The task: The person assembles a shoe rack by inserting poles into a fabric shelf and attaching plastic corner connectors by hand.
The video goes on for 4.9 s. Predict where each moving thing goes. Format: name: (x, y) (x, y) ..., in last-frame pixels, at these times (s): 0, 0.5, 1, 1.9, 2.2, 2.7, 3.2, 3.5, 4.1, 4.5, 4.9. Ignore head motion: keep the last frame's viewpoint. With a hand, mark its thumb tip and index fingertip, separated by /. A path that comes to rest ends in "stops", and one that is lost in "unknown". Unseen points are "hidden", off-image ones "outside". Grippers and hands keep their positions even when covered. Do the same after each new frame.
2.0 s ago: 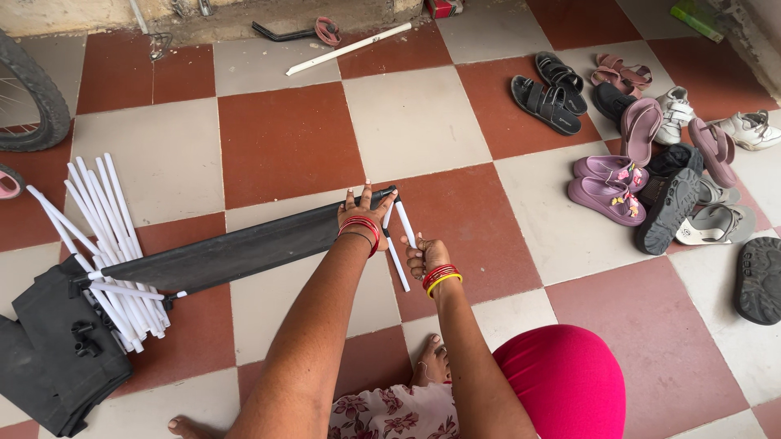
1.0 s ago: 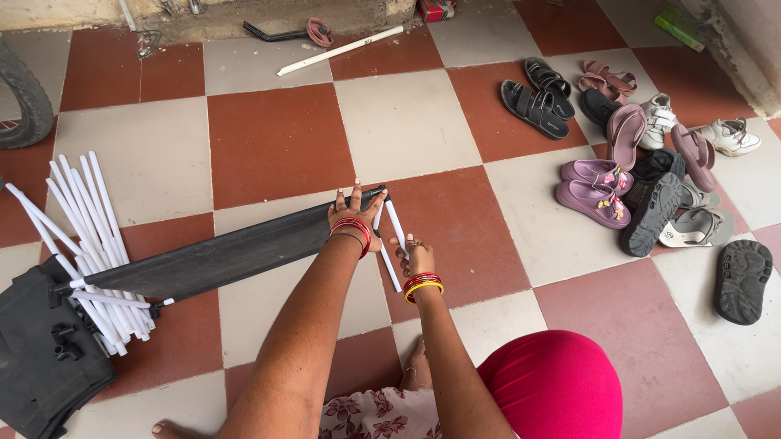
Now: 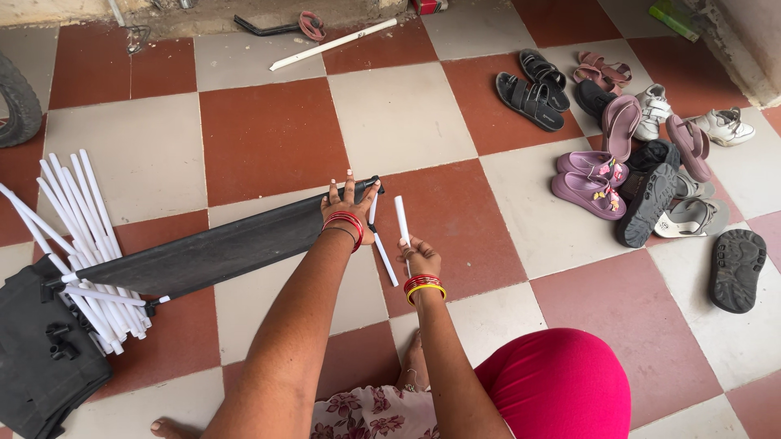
black fabric shelf with poles and corner connectors: (217, 252) (226, 258) (242, 254) (242, 254) (242, 254) (242, 254) (242, 254) (242, 254) (235, 248) (237, 236) (240, 241)
white plastic pole: (404, 229) (386, 222) (318, 235) (43, 306) (61, 320) (82, 320) (82, 328) (82, 328) hidden hidden hidden
left hand: (362, 240)/(380, 182) (360, 226)/(366, 189) (319, 277)/(320, 274) (101, 324)/(95, 325) (104, 335)/(102, 341) (119, 344)/(105, 347) (148, 352)/(138, 351) (235, 318)/(231, 314) (340, 230)/(347, 220) (353, 209)/(362, 169) (352, 203)/(364, 192)
right hand: (401, 240)/(403, 238) (385, 226)/(382, 221) (317, 246)/(313, 240) (207, 338)/(200, 338) (224, 339)/(220, 340) (251, 338)/(246, 339) (290, 327)/(287, 327) (326, 313)/(324, 313) (392, 287)/(396, 287) (387, 287)/(405, 277) (387, 286)/(402, 279)

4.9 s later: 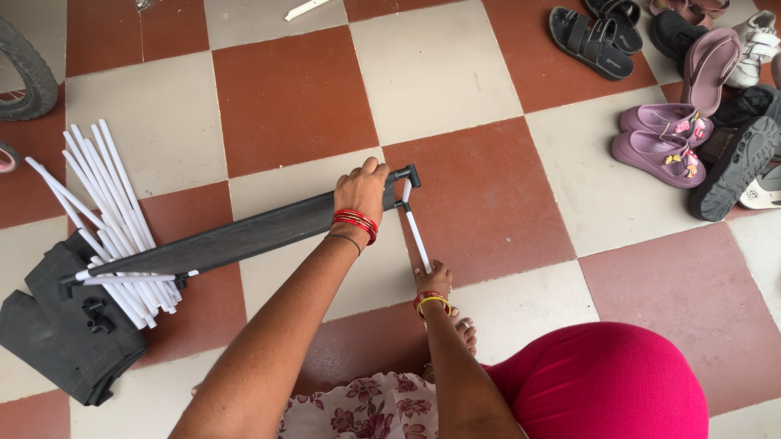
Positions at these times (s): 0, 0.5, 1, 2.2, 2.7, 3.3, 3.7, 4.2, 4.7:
black fabric shelf with poles and corner connectors: (250, 237) (255, 235) (242, 232) (248, 224) (239, 221) (244, 222) (244, 224) (240, 222) (238, 225)
white plastic pole: (419, 241) (429, 241) (426, 246) (425, 256) (421, 252) stops
left hand: (369, 188)/(382, 176) (359, 188)/(376, 170) (342, 184)/(362, 168) (347, 181)/(368, 167) stops
right hand: (417, 269)/(435, 261) (431, 254)/(436, 254) (434, 261)/(420, 267) (435, 263)/(422, 272) (430, 263)/(418, 270) (424, 260)/(426, 266) (424, 259)/(428, 266) (427, 258)/(416, 270) (420, 263)/(422, 267)

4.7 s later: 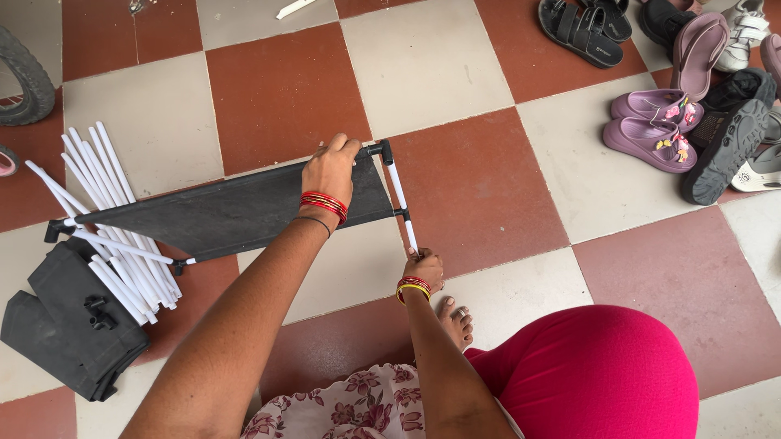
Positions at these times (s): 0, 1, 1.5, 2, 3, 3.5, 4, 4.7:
black fabric shelf with poles and corner connectors: (229, 213) (227, 212) (225, 211) (227, 207) (222, 206) (231, 224) (231, 240) (222, 267)
white plastic pole: (412, 241) (409, 240) (405, 244) (406, 245) (396, 251) (391, 233) (363, 220) (302, 209)
left hand: (339, 165)/(356, 148) (339, 160)/(351, 146) (337, 161)/(349, 145) (337, 156)/(346, 143) (334, 153)/(343, 141) (346, 178)/(356, 169) (344, 202)/(338, 189) (304, 202)/(305, 202)
right hand: (414, 251)/(416, 255) (409, 250)/(414, 254) (401, 257)/(410, 259) (399, 260)/(412, 260) (399, 262)/(403, 266) (387, 246)/(388, 252) (365, 241)/(358, 237) (310, 245)/(309, 213)

